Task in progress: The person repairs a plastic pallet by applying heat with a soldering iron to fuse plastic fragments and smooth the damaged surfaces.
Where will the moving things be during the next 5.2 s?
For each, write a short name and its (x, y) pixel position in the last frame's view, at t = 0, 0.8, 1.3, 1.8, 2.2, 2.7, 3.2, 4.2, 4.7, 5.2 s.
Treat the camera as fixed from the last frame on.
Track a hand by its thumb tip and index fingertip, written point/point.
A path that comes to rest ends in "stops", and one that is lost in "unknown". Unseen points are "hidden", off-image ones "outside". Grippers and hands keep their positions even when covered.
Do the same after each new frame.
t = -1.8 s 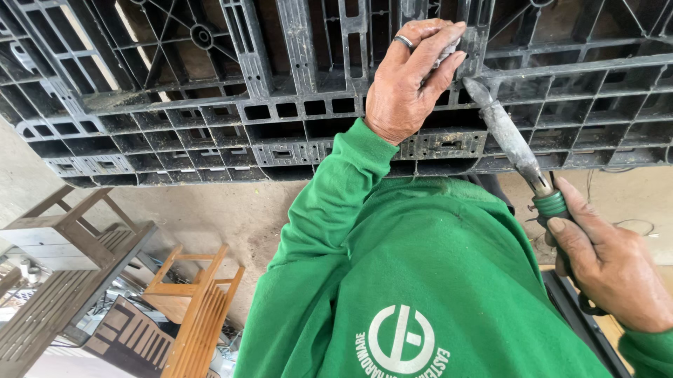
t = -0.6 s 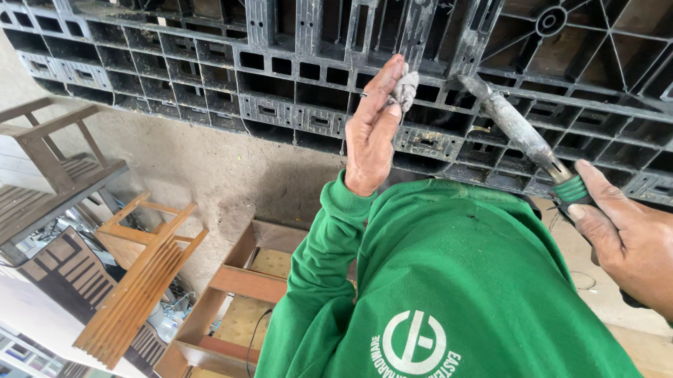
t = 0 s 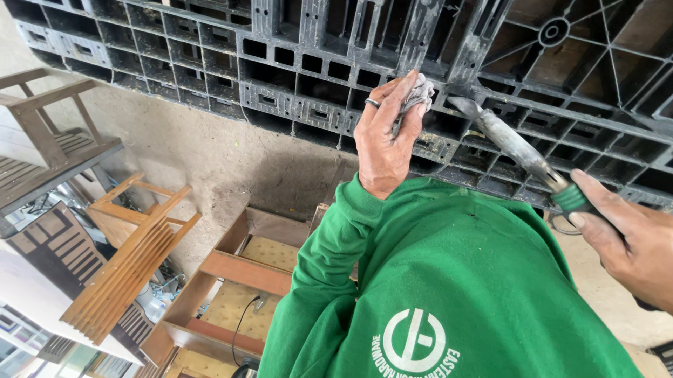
soldering iron with green and black handle: (555, 183) (533, 190) (548, 175) (584, 163) (571, 181) (558, 164) (580, 151) (532, 89) (517, 80) (628, 142)
crumpled grey rag: (417, 96) (424, 93) (446, 95) (440, 85) (420, 73) (415, 72) (409, 74) (411, 67) stops
left hand: (420, 106)/(413, 74) (428, 103)/(423, 76) (441, 108)/(444, 80) (435, 106)/(452, 79) (425, 80)/(419, 57) (421, 81)/(413, 58) (417, 83)/(409, 60) (418, 78)/(409, 55) stops
right hand: (578, 217)/(580, 175) (547, 229)/(561, 180) (533, 224)/(552, 182) (557, 226)/(593, 178) (601, 238)/(609, 185) (603, 215)/(584, 167) (613, 154)/(600, 169) (597, 121)/(563, 110) (593, 101)/(546, 97) (632, 196)/(644, 145)

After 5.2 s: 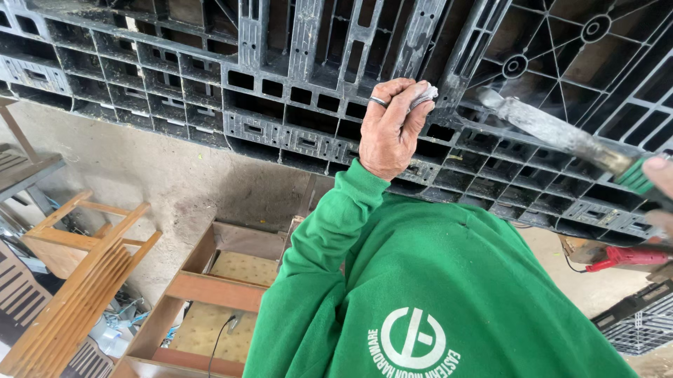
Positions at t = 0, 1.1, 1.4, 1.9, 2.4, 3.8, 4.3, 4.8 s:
soldering iron with green and black handle: (612, 163) (548, 211) (499, 222) (473, 237) (473, 238) (482, 225) (486, 219) (514, 200)
crumpled grey rag: (425, 97) (427, 94) (431, 100) (433, 106) (435, 107) (429, 97) (435, 100) (439, 122)
left hand: (431, 105)/(427, 83) (433, 105)/(429, 84) (439, 107)/(436, 89) (439, 119)/(438, 98) (440, 121)/(438, 100) (433, 109)/(431, 87) (436, 112)/(437, 89) (433, 133)/(441, 114)
right hand: (618, 210)/(626, 166) (569, 270)/(580, 224) (507, 269)/(491, 253) (484, 274)/(458, 276) (484, 273)/(462, 266) (496, 264)/(476, 266) (497, 264)/(479, 258) (522, 247)/(499, 222)

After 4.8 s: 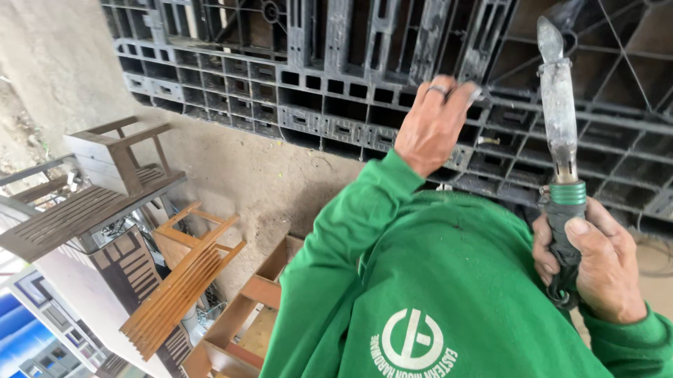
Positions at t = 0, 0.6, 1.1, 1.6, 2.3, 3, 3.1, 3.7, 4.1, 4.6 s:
soldering iron with green and black handle: (566, 171) (525, 117) (440, 85) (326, 71) (333, 81) (384, 70) (382, 66) (327, 100) (356, 98) (372, 100)
crumpled grey rag: (473, 97) (393, 39) outside outside outside stops
left hand: (465, 106)/(471, 86) (389, 52)/(378, 25) outside outside outside (369, 105)/(373, 94) (359, 100)/(365, 89) (299, 130)/(294, 103) (327, 127)/(313, 125) (350, 126)/(326, 137)
right hand: (576, 222)/(551, 199) (519, 174)/(516, 142) (409, 138)/(423, 122) (306, 124)/(325, 103) (308, 127)/(333, 104) (333, 133)/(365, 105) (324, 149)/(367, 110) (498, 110)/(499, 95) (494, 108)/(498, 96) (493, 107)/(499, 93)

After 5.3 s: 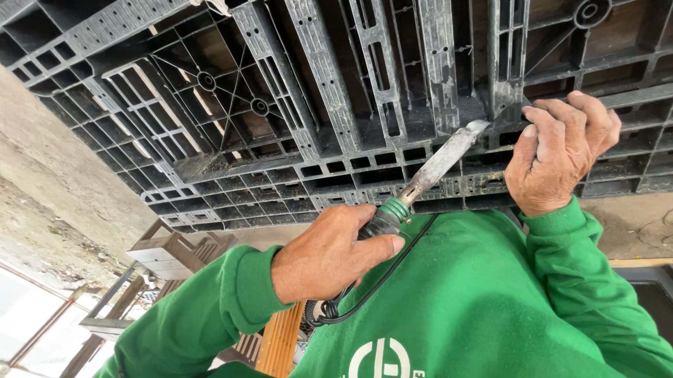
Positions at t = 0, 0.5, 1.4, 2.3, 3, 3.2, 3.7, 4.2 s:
soldering iron with green and black handle: (405, 200) (406, 201) (408, 206) (418, 182) (433, 180) (428, 188) (427, 184) (446, 143)
left hand: (398, 243)/(374, 252) (399, 244)/(378, 255) (402, 248)/(376, 259) (393, 244)/(379, 187) (411, 237)/(389, 198) (397, 254)/(390, 222) (399, 243)/(386, 207) (392, 161)/(382, 143)

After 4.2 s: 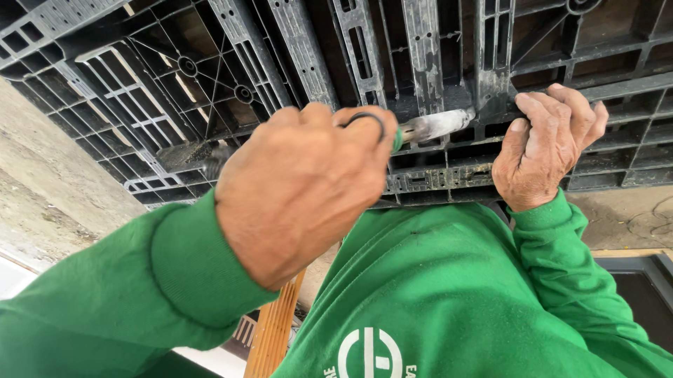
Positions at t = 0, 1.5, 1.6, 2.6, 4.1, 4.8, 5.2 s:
soldering iron with green and black handle: (405, 133) (468, 117) (474, 117) (495, 116) (415, 184) (483, 270) (459, 236)
left hand: (352, 152)/(341, 133) (395, 156)/(384, 147) (403, 156)/(390, 148) (418, 157)/(406, 149) (404, 230)/(396, 188) (374, 204)/(371, 173) (366, 149)/(357, 121)
right hand: (518, 121)/(518, 104) (520, 128)/(516, 109) (519, 129)/(516, 110) (522, 128)/(519, 108) (533, 168)/(537, 149) (442, 262)/(449, 248) (438, 267)/(467, 250)

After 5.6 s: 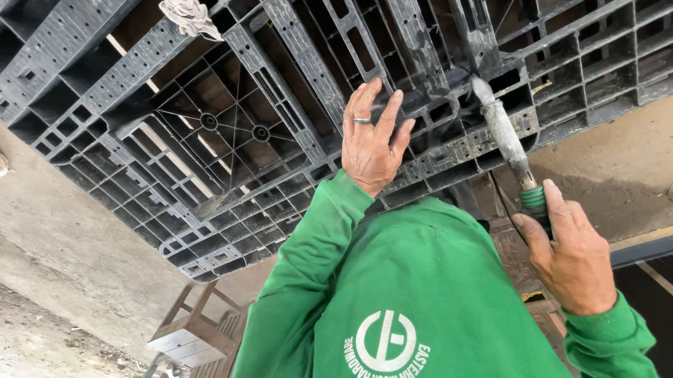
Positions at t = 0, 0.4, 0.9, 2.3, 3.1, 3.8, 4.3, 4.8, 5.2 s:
soldering iron with green and black handle: (527, 181) (530, 179) (532, 174) (568, 150) (475, 157) (478, 146) (483, 139) (483, 139) (492, 141)
left hand: (410, 124)/(399, 94) (412, 123)/(402, 92) (432, 109)/(432, 73) (466, 109)/(462, 63) (377, 100)/(349, 81) (392, 111)/(378, 92) (393, 112)/(382, 92) stops
right hand: (520, 221)/(547, 183) (523, 217)/(552, 175) (523, 211)/(554, 171) (545, 205)/(554, 171) (509, 202)/(501, 157) (510, 196)/(501, 147) (518, 189)/(500, 141) (517, 189)/(502, 141) (527, 192)/(510, 141)

